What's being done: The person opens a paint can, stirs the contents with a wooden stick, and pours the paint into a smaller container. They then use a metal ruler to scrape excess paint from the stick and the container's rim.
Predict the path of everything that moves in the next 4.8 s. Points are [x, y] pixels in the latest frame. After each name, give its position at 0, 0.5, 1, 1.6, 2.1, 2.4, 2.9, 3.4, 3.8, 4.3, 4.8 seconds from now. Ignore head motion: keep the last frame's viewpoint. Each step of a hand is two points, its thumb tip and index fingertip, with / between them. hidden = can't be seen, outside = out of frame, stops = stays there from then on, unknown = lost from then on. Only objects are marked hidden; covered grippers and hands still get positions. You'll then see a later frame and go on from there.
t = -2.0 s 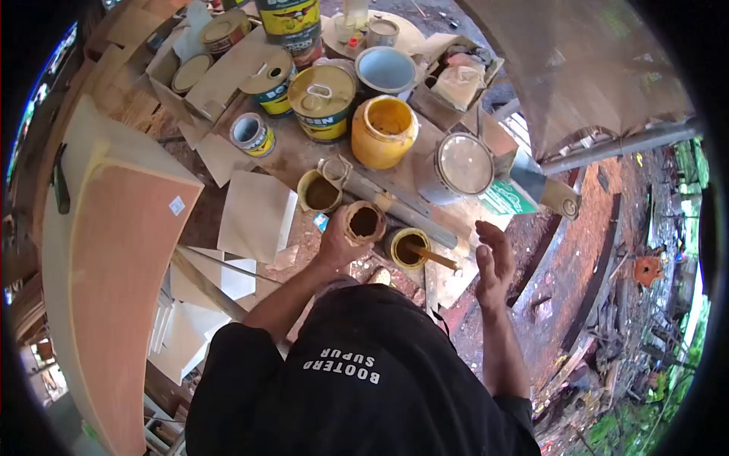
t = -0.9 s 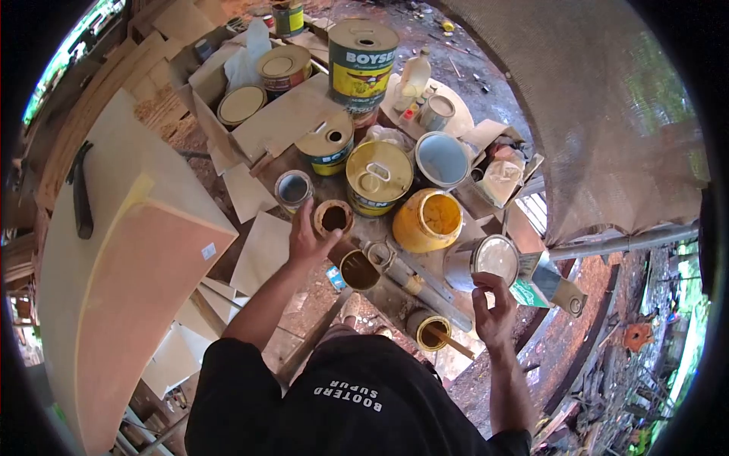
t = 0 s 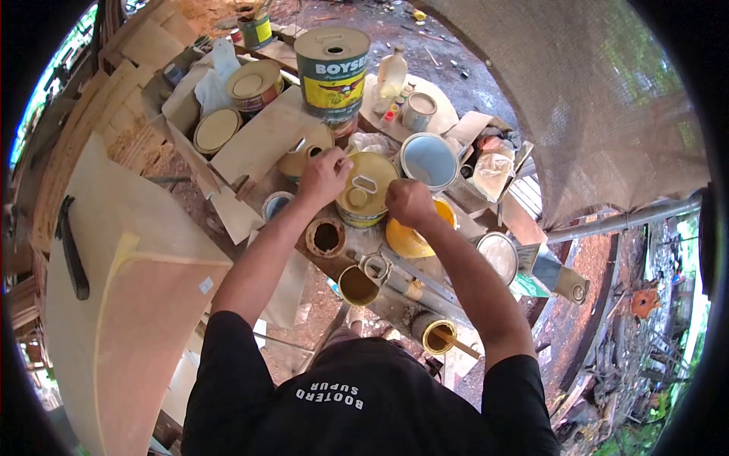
large green Boysen can with gold lid and handle: [364, 189] [364, 189] [364, 189] [365, 192] [359, 180] [355, 154] [335, 171] [385, 195] [387, 208] [392, 217] [401, 224]
yellow plastic jar: [412, 234] [412, 234] [412, 234] [412, 234] [412, 234] [412, 234] [449, 225] [456, 220] stops
left hand: [350, 162]/[344, 163] [398, 197]/[399, 194] [372, 197]/[373, 180] [377, 195]/[368, 186] [378, 162]/[365, 161] [391, 123]/[367, 124] [400, 107]/[363, 112] [430, 158]/[410, 154] [411, 190]/[385, 198] [401, 198]/[378, 208] [397, 202]/[378, 210]
right hand: [387, 192]/[393, 193] [405, 195]/[406, 190] [492, 240]/[493, 236] [509, 269]/[511, 259] [484, 296]/[484, 287] [437, 267]/[444, 248] [446, 248]/[453, 238] [430, 222]/[413, 226] [440, 225]/[427, 226] [443, 232]/[432, 235] [460, 232]/[452, 241]

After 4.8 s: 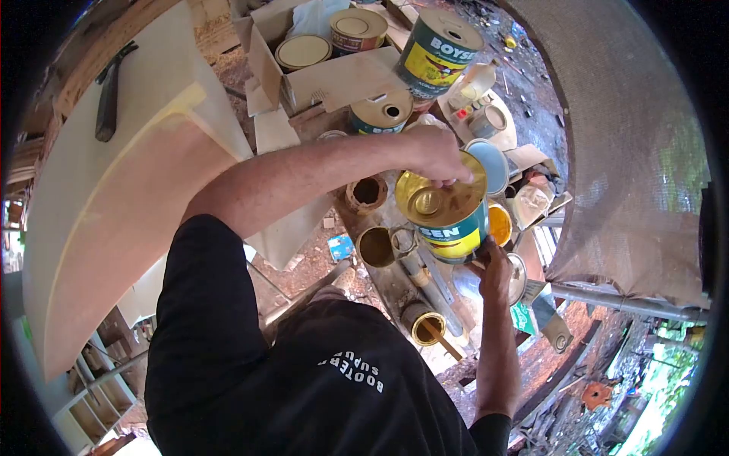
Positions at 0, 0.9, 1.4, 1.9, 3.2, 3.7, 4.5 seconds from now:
large green Boysen can with gold lid and handle: [445, 207] [434, 219] [436, 234] [436, 237] [439, 239] stops
left hand: [468, 180]/[444, 181] [444, 202]/[417, 184] [448, 215]/[420, 198] [445, 217]/[419, 201] [451, 218]/[419, 205] [452, 220]/[422, 207] [452, 221]/[425, 206]
right hand: [493, 238]/[482, 243] [483, 250]/[475, 257] [483, 267]/[477, 273] [482, 270]/[477, 275] [486, 272]/[480, 278] stops

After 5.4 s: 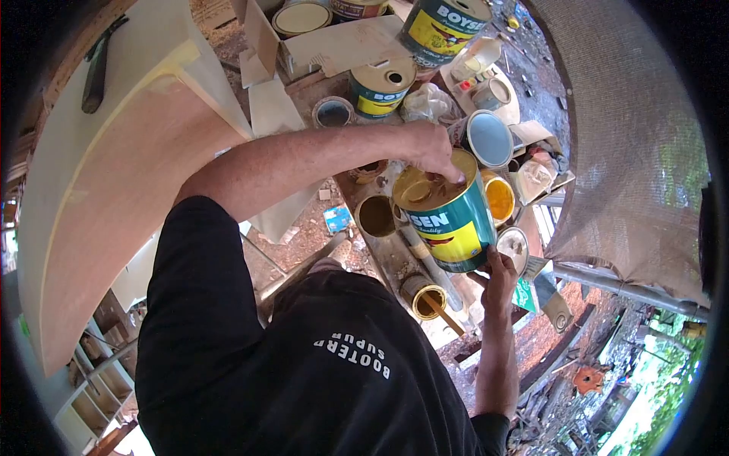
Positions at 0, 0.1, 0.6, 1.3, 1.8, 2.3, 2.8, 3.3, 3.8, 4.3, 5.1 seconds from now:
large green Boysen can with gold lid and handle: [444, 212] [444, 212] [444, 212] [445, 213] [446, 213] [445, 212] [455, 209] [472, 151] [442, 148] [439, 139] [426, 136]
left hand: [459, 188]/[429, 172] [459, 188]/[429, 171] [458, 189]/[430, 171] [459, 190]/[429, 174] [466, 188]/[429, 176] [458, 190]/[430, 173] [504, 179]/[461, 176] [547, 152]/[517, 128] [495, 145]/[468, 122] [489, 134]/[471, 116] [460, 136]/[441, 124]
right hand: [494, 245]/[487, 252] [493, 246]/[486, 252] [494, 247]/[486, 253] [494, 248]/[486, 253] [494, 248]/[487, 254] [494, 248]/[488, 254] [492, 250]/[478, 247] [518, 242]/[513, 227] [525, 281]/[526, 267] [524, 287]/[526, 275] [528, 271]/[531, 266]

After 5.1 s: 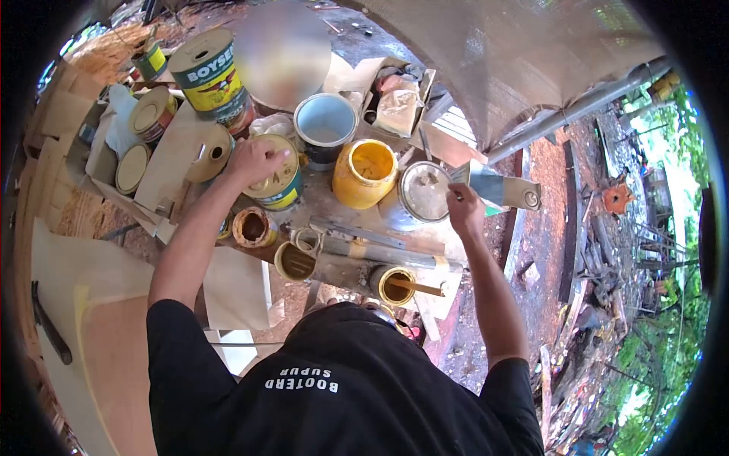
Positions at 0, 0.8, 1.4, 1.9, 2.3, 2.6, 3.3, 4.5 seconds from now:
left hand: [287, 152]/[270, 156] [420, 189]/[418, 182] [351, 140]/[349, 143] [232, 151]/[233, 151] [232, 152]/[229, 155] [232, 151]/[230, 152] [239, 140]/[233, 133] [309, 219]/[306, 220]
right hand: [452, 192]/[451, 185] [459, 187]/[461, 189] [483, 222]/[482, 217] [437, 194]/[437, 188] [434, 199]/[433, 192] [427, 201]/[427, 194] [368, 195]/[365, 191] [318, 220]/[317, 226]

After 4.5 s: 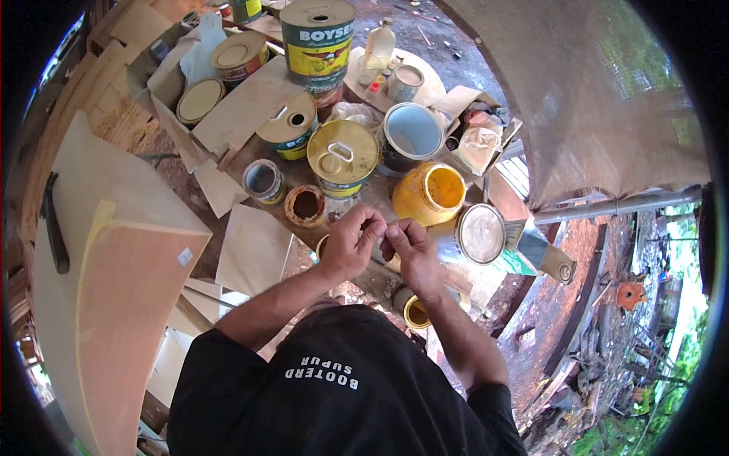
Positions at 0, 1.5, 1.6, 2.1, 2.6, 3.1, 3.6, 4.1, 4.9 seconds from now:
left hand: [384, 225]/[379, 224] [306, 248]/[309, 245] [305, 247]/[308, 244] [305, 246]/[308, 243] [306, 246]/[307, 241] [340, 263]/[340, 253] [414, 334]/[423, 288] [418, 329]/[420, 292] [417, 330]/[417, 291]
right hand: [390, 229]/[385, 233] [377, 170]/[370, 166] [377, 170]/[370, 166] [376, 172]/[368, 168] [379, 171]/[369, 157] [511, 284]/[510, 269] [436, 323]/[441, 313] [438, 325]/[439, 318] [433, 320]/[433, 314]

